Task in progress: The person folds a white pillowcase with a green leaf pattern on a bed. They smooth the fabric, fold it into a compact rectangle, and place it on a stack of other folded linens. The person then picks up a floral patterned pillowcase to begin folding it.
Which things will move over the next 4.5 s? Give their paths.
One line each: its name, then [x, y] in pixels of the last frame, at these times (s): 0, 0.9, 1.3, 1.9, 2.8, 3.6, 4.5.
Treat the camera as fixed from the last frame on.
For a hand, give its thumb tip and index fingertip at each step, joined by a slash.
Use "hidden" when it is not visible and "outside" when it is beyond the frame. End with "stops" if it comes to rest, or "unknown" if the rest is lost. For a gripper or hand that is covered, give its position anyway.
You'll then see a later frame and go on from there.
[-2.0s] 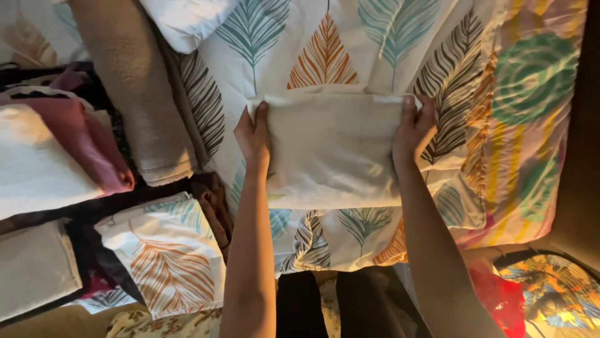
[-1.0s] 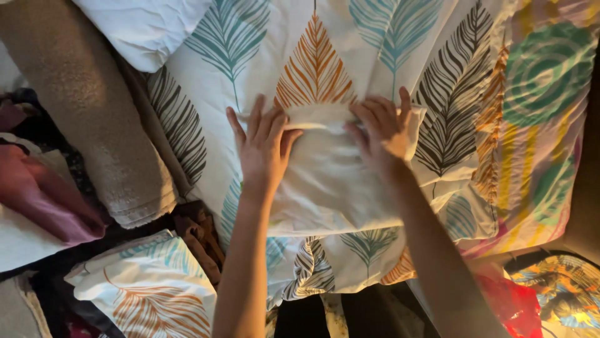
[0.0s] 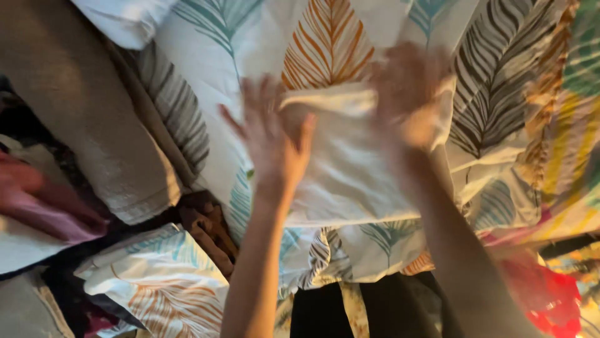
white pillowcase with green leaf pattern: [349, 156] [355, 143] [351, 152] [350, 161] [352, 185] [333, 139] [128, 321]
left hand: [316, 115]/[290, 84] [321, 170]/[309, 141] [298, 173]/[273, 155] [460, 130]/[442, 66] [305, 253]/[308, 245] [290, 102]/[263, 96] outside
right hand: [337, 99]/[341, 81] [324, 166]/[333, 132] [398, 183]/[411, 159] [425, 208]/[433, 196] [421, 263]/[401, 256] [385, 120]/[397, 121] [85, 283]/[85, 283]

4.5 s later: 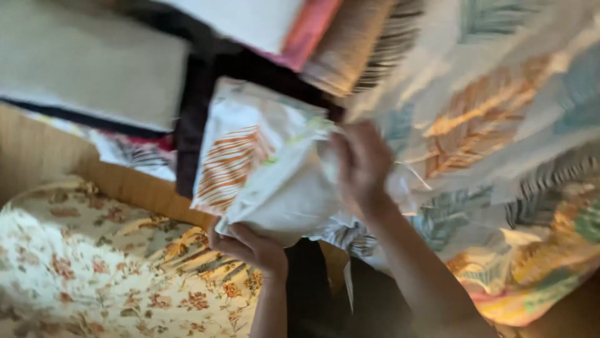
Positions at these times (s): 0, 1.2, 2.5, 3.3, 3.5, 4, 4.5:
white pillowcase with green leaf pattern: [286, 186] [308, 139] [256, 171] hidden hidden hidden hidden
left hand: [233, 223]/[224, 217] [232, 160]/[208, 139] [314, 192]/[288, 160] outside outside outside outside
right hand: [335, 133]/[337, 133] [239, 107]/[228, 77] [313, 153]/[316, 127] outside outside outside outside

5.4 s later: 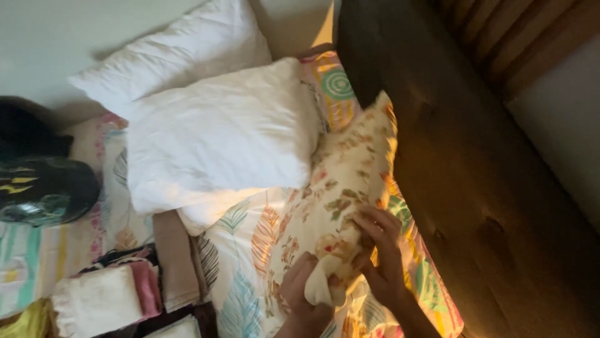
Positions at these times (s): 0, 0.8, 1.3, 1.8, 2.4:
pillow in floral pillowcase: [333, 207] outside outside outside [395, 288]
left hand: [333, 274]/[325, 268] outside outside outside outside
right hand: [350, 247]/[358, 217] outside/[334, 306] outside [376, 297]/[376, 277] outside

